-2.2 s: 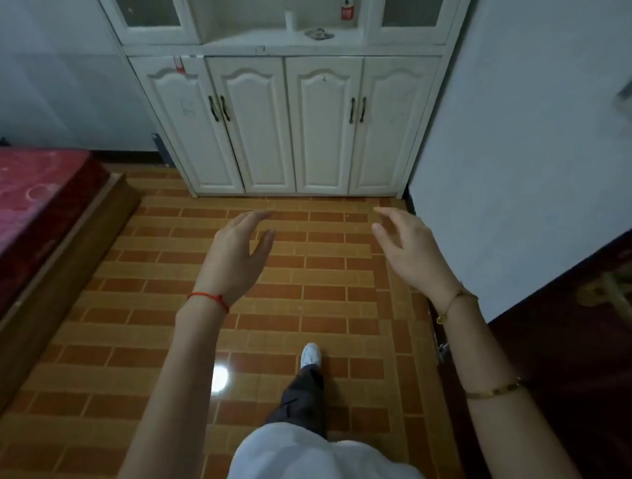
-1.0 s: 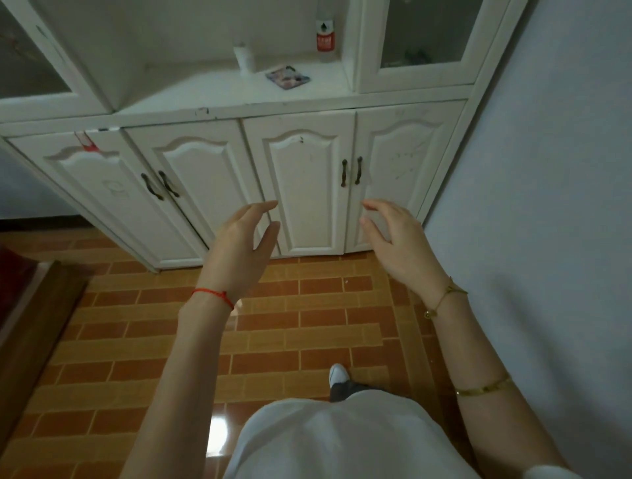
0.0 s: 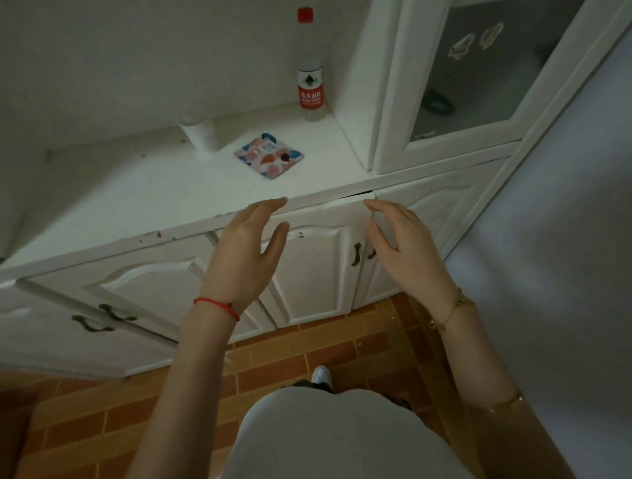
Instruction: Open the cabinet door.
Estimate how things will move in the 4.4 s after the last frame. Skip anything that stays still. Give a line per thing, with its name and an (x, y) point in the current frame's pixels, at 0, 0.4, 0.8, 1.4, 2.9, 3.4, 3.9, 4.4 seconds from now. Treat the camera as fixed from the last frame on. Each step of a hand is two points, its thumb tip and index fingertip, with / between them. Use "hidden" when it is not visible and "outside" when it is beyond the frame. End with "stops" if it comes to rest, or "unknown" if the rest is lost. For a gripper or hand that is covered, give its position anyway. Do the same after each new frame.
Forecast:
white glass-paneled cabinet door: (492, 71) (492, 71) (492, 71) (492, 71) outside outside outside outside
left hand: (285, 225)/(284, 201) (287, 200)/(289, 178) (307, 141)/(310, 118) outside outside outside outside outside
right hand: (369, 220)/(366, 199) (363, 206)/(366, 186) (379, 143)/(380, 120) outside outside outside unknown

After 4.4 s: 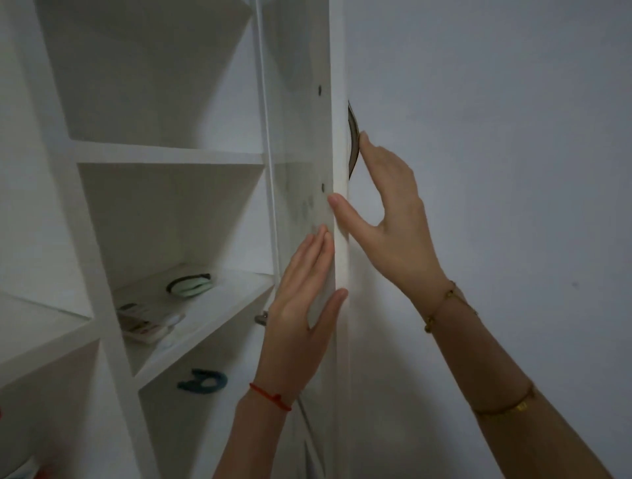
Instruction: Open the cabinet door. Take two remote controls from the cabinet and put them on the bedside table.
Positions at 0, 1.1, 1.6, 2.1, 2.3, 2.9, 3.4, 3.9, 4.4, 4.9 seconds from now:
white glass-paneled cabinet door: (308, 198) (347, 197) (333, 201) (307, 289) stops
TV remote with colored buttons: (139, 328) (139, 328) (139, 328) (139, 328) (139, 328) (139, 328) (139, 328) (124, 323) (132, 318) (163, 306)
white air-conditioner remote with screen: (154, 315) (154, 315) (154, 315) (154, 315) (154, 315) (154, 315) (154, 315) (153, 310) (152, 309) (189, 297)
left hand: (343, 290)/(323, 239) (437, 251)/(432, 213) (437, 251)/(427, 218) (390, 258)/(374, 225) (350, 274)/(335, 243) (218, 329)/(198, 300) (169, 331)/(132, 317) (148, 326)/(122, 349) (145, 323)/(116, 331) (183, 323)/(166, 316)
right hand: (337, 192)/(368, 137) (450, 177)/(457, 143) (447, 177)/(453, 148) (405, 215)/(404, 192) (360, 239)/(355, 220) (246, 282)/(237, 271) (176, 299)/(170, 292) (148, 315)/(183, 307) (158, 305)/(160, 308) (200, 306)/(193, 294)

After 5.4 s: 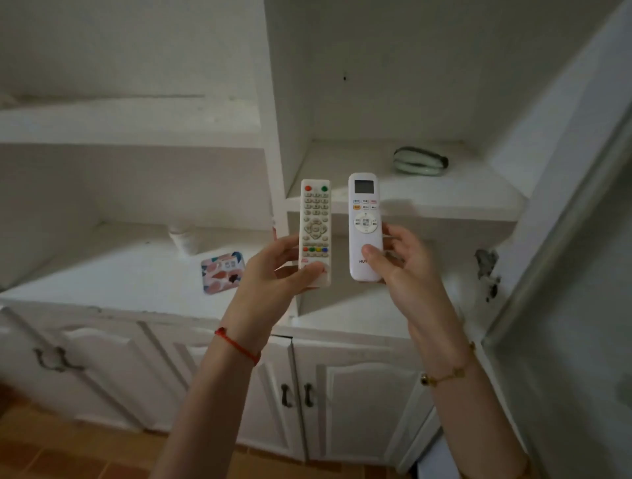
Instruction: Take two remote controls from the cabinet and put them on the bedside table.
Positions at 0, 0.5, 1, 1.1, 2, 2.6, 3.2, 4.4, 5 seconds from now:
TV remote with colored buttons: (315, 231) (255, 325) (152, 386) (117, 408) outside hidden hidden hidden hidden
white air-conditioner remote with screen: (365, 227) (296, 318) (195, 368) (163, 383) outside hidden hidden hidden hidden
left hand: (319, 266)/(315, 240) (262, 368)/(257, 333) (171, 430)/(158, 395) (139, 452)/(123, 419) outside unknown
right hand: (363, 249)/(370, 226) (300, 338)/(306, 310) (207, 387)/(207, 357) (177, 404)/(175, 373) outside unknown

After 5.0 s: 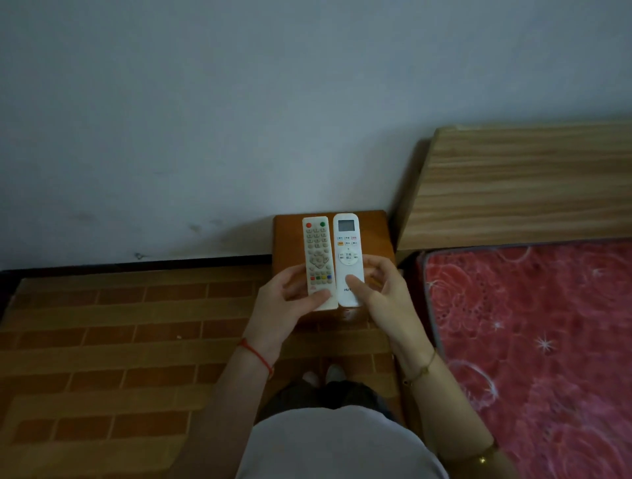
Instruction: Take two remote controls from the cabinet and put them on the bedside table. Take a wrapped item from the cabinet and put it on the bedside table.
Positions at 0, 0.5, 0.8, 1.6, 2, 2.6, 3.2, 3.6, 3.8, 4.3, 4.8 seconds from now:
TV remote with colored buttons: (319, 262) (305, 229) (304, 250) (303, 264) stops
white air-conditioner remote with screen: (349, 260) (325, 229) (321, 248) (315, 263) stops
left hand: (327, 297)/(314, 268) (310, 243)/(299, 230) (308, 262)/(299, 252) (305, 276)/(297, 263) (305, 275)/(296, 262) (306, 275)/(294, 260) (280, 245)/(278, 226) (259, 261)/(256, 237) (244, 260)/(239, 236) (143, 335)/(126, 309) outside
right hand: (349, 275)/(357, 258) (324, 236)/(330, 228) (321, 253)/(327, 247) (315, 270)/(320, 262) (315, 272)/(320, 265) (319, 267)/(325, 258) (314, 239)/(320, 221) (315, 255)/(320, 233) (310, 256)/(316, 232) (228, 284)/(226, 258) outside

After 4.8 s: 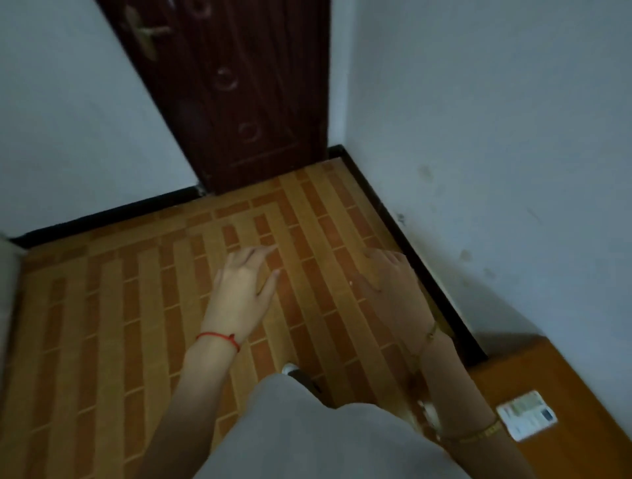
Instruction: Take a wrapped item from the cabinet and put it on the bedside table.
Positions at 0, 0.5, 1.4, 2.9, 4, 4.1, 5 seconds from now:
left hand: (275, 270)/(275, 244) (125, 245)/(115, 225) outside outside outside outside outside
right hand: (353, 270)/(361, 250) (187, 214)/(187, 193) (27, 118)/(18, 109) outside outside outside outside

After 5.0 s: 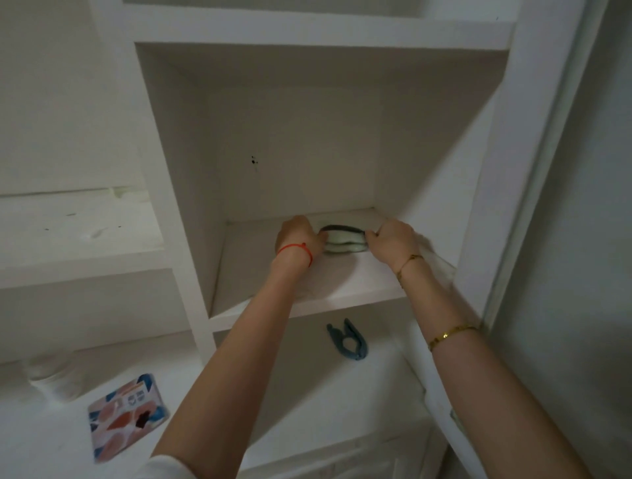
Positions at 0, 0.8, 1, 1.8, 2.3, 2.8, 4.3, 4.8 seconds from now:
plastic-wrapped green item with black band: (345, 239) (326, 271) (314, 331) outside outside hidden hidden hidden
left hand: (326, 232)/(307, 232) (306, 292)/(285, 261) (287, 372)/(264, 332) outside unknown
right hand: (371, 230)/(380, 248) (369, 291)/(368, 289) (362, 354)/(361, 349) outside outside unknown

